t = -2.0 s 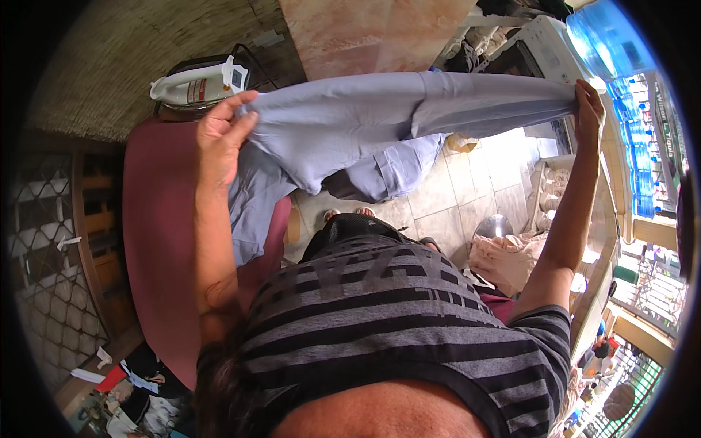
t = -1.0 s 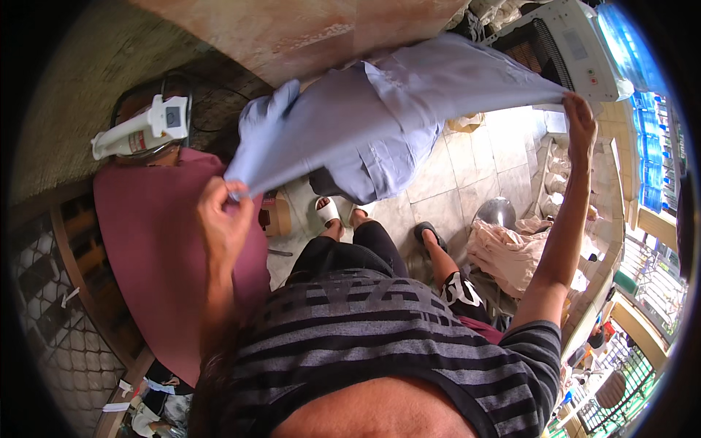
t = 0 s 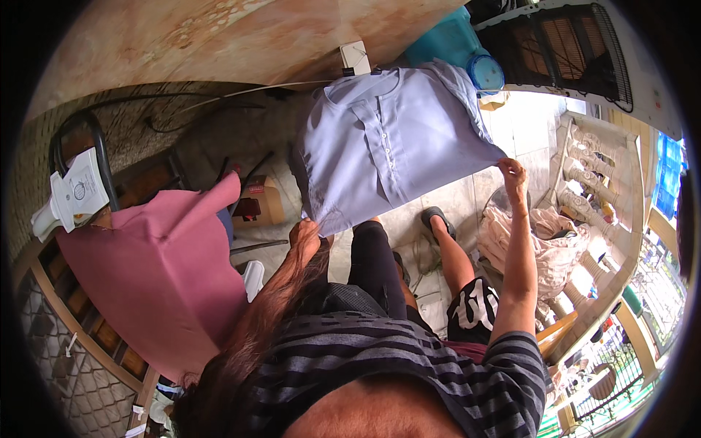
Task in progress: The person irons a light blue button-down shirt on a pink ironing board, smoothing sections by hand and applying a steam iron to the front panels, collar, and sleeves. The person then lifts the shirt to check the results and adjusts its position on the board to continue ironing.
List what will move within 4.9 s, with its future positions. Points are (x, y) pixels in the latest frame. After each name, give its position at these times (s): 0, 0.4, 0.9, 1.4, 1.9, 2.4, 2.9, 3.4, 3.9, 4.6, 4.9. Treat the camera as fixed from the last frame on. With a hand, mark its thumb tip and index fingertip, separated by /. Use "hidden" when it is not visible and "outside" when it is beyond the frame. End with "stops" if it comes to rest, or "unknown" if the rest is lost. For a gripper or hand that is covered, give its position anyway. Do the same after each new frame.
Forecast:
lavender-blue pleated blouse: (389, 137) (392, 119) (401, 114) (389, 111) (366, 61) (336, 67) (388, 199) (358, 152) (366, 168) (414, 158) (406, 150)
left hand: (313, 230)/(315, 228) (260, 211)/(255, 204) (236, 255)/(231, 247) (224, 183)/(211, 163) (83, 235)/(67, 195) (129, 281)/(108, 257) (316, 277)/(314, 272) (321, 275)/(316, 268) (289, 279)/(283, 272) (260, 259)/(256, 252) (222, 223)/(212, 211)
right hand: (501, 164)/(501, 161) (538, 98)/(537, 91) (588, 130)/(586, 118) (567, 81)/(562, 73) unknown

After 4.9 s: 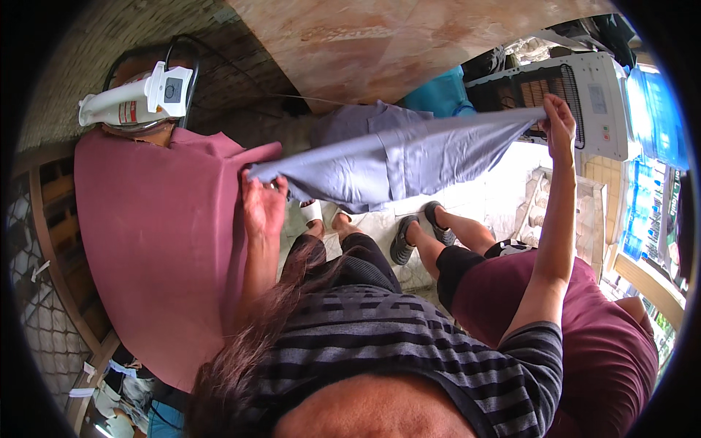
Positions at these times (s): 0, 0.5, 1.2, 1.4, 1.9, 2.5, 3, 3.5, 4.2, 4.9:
lavender-blue pleated blouse: (400, 159) (384, 142) (379, 159) (378, 162) (370, 161) stops
left hand: (253, 180)/(246, 169) (268, 218)/(265, 206) (295, 228)/(295, 223) (297, 230)/(297, 226) (307, 228)/(306, 217) (360, 210)/(361, 216) (363, 211)/(364, 218) (368, 220)/(363, 214) (336, 248)/(332, 234) (326, 255)/(323, 248)
right hand: (549, 101)/(547, 96) (526, 158)/(528, 151) (479, 194)/(483, 190) (477, 195)/(480, 190) (445, 182)/(450, 169) (400, 199)/(410, 200) (402, 206)/(411, 204) (396, 169)/(400, 159) (365, 100)/(375, 97) (379, 103)/(375, 97)

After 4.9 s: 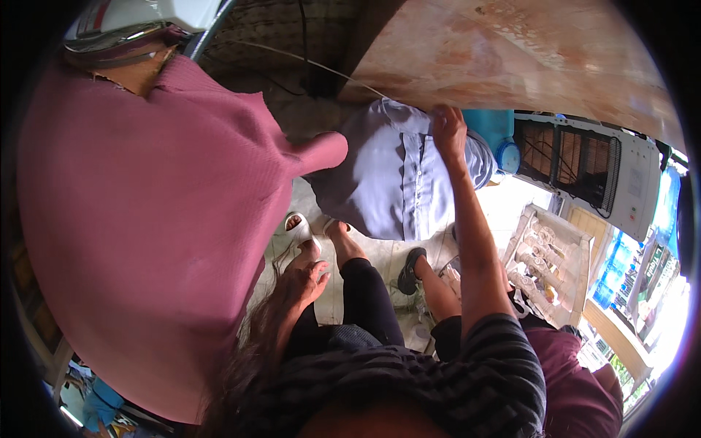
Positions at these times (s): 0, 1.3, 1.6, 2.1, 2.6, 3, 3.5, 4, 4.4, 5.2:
lavender-blue pleated blouse: (405, 173) (415, 170) (418, 168) (260, 364) stops
light blue button-down shirt: hidden hidden hidden hidden (144, 380) (144, 380) (144, 380) (146, 351) (148, 381) (123, 356)
left hand: (327, 275)/(324, 265) (397, 250)/(410, 226) (395, 250)/(408, 227) (381, 280)/(384, 257) (177, 371)/(163, 350) (164, 385)/(155, 386) (186, 378)/(186, 370) (180, 356)/(182, 353) (160, 391)/(164, 391) unknown
right hand: (438, 115)/(437, 106) (427, 141)/(425, 133) (423, 135)/(424, 129) (397, 219)/(394, 217) (140, 253)/(112, 253) (137, 251)/(114, 231) (128, 228)/(111, 201) (88, 326)/(66, 316) (153, 402)/(143, 401) unknown

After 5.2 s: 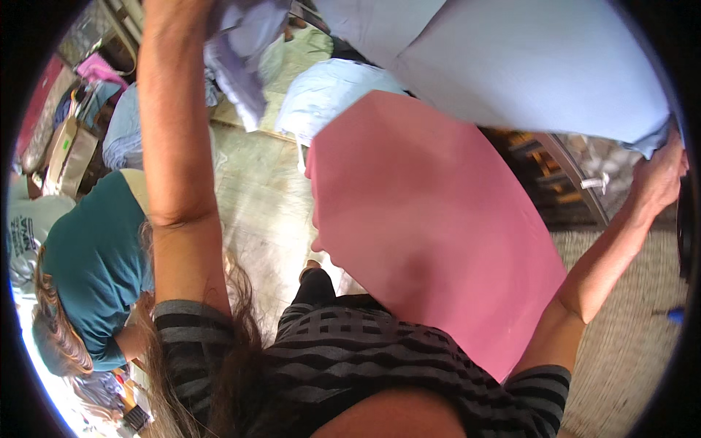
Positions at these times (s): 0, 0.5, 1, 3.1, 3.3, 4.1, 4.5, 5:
light blue button-down shirt: (414, 160) (473, 212) (475, 216) outside (507, 45) (483, 270) (476, 264) (455, 245)

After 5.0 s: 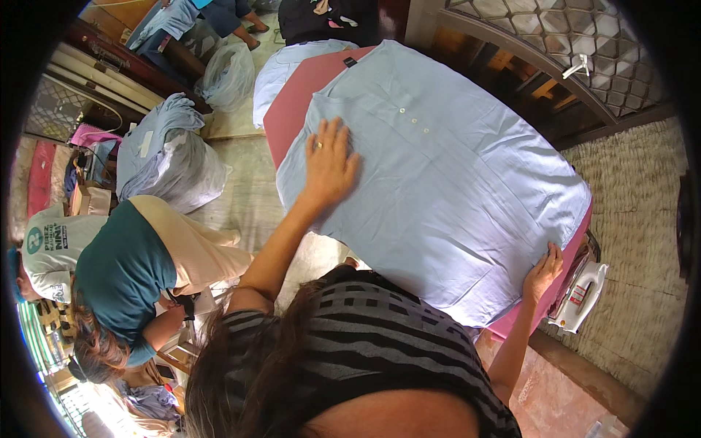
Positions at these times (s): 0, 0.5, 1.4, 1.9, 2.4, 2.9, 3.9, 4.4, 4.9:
light blue button-down shirt: (433, 175) (436, 165) (475, 190) (487, 197) (493, 203) (490, 200) (486, 191) stops
white steam iron: (579, 296) (579, 296) (579, 296) (579, 296) (579, 296) (579, 296) (539, 304) (551, 270) (556, 257)
left hand: (358, 157)/(347, 126) (317, 107)/(308, 100) (442, 89)/(440, 72) (535, 251)/(545, 245) (532, 257)/(550, 242) (532, 256)/(550, 240) (533, 240)/(557, 229) (510, 205)/(519, 196) (512, 193)/(513, 190)
right hand: (545, 256)/(552, 243) (548, 258)/(551, 243) (544, 259)/(558, 253) (555, 248)/(567, 241) (533, 279)/(560, 266) (539, 275)/(544, 264) (555, 294)/(560, 301) (566, 257)/(571, 265) (568, 245)/(576, 249)

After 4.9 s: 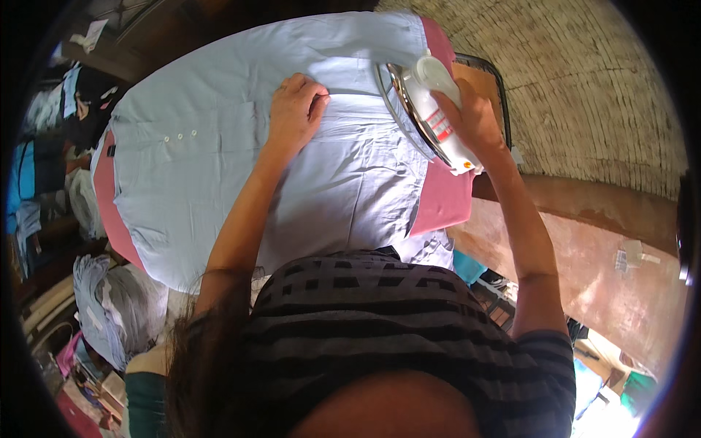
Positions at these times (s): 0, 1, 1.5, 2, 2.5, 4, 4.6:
light blue button-down shirt: (274, 142) (269, 151) (250, 159) (246, 156) (231, 157) (283, 147) (261, 157)
white steam iron: (434, 115) (387, 93) (343, 96) (342, 95) (241, 94) (398, 84) (335, 87)
left hand: (326, 97)/(323, 94) (248, 101)/(238, 103) (156, 121)/(143, 120) (136, 130)/(133, 137) (137, 130)/(136, 136) (128, 134)/(126, 138) (134, 130)/(128, 135)
right hand: (434, 96)/(450, 90) (394, 97)/(400, 72) (344, 94)/(357, 67) (340, 94)/(353, 67) (230, 96)/(254, 70) (407, 89)/(415, 66) (329, 88)/(340, 61)

